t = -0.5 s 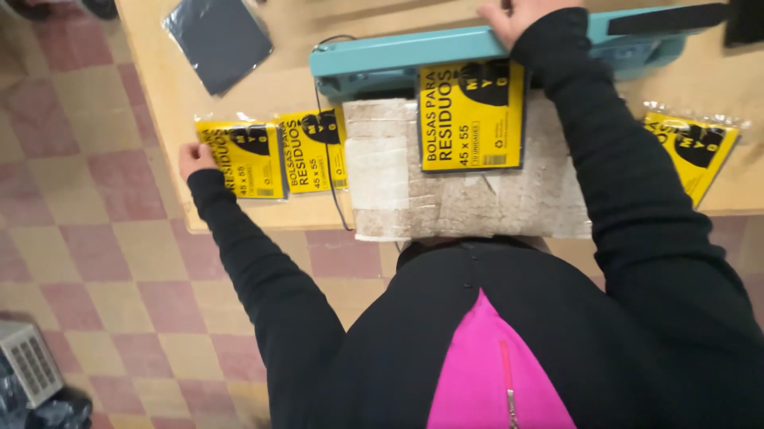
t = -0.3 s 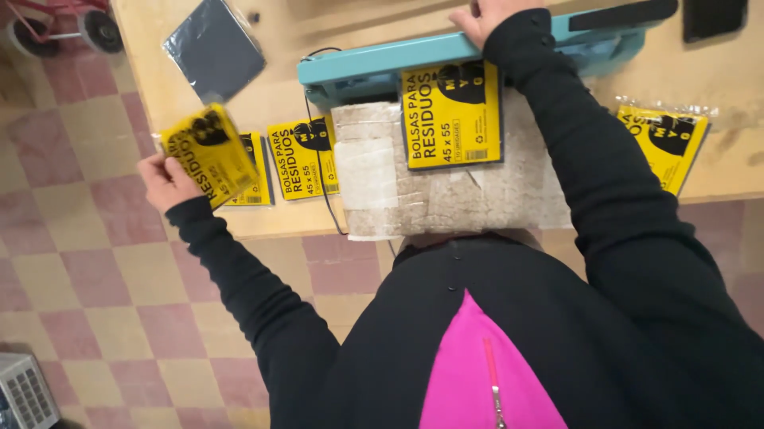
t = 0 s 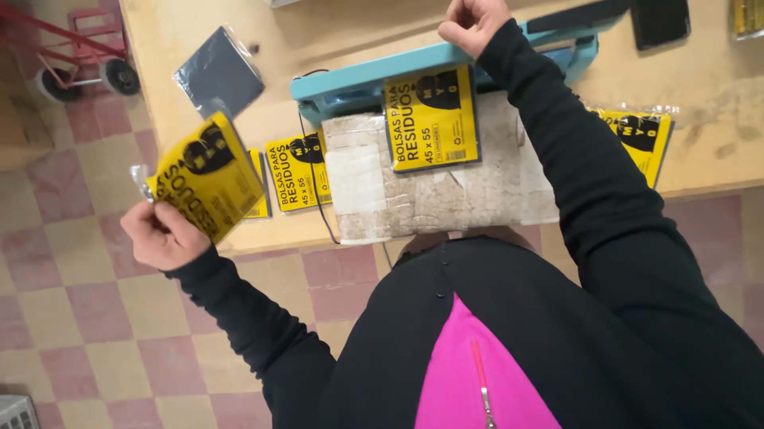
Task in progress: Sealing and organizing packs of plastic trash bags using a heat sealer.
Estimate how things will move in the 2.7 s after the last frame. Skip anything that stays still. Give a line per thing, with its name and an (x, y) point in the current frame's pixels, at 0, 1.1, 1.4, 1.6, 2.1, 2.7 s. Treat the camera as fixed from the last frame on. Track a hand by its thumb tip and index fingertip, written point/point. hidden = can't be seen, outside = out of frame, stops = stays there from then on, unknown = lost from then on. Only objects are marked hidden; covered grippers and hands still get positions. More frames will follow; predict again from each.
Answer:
yellow trash bag pack: (205, 181) (365, 230) (386, 210) (390, 205) (397, 198) (438, 151)
yellow trash bag pack: (431, 118) (579, 182) (548, 171) (532, 168) (542, 160) (602, 157)
teal heat sealer lever: (454, 51) (349, 83) stops
left hand: (158, 206)/(158, 205) (317, 237)/(311, 233) (341, 204)/(340, 206) (344, 200)/(342, 205) (351, 194)/(350, 197) (389, 130)/(384, 132)
right hand: (441, 25)/(451, 27) (611, 166)/(626, 164) (580, 150)/(599, 148) (563, 143)/(581, 143) (563, 150)/(592, 133) (463, 100)/(471, 97)

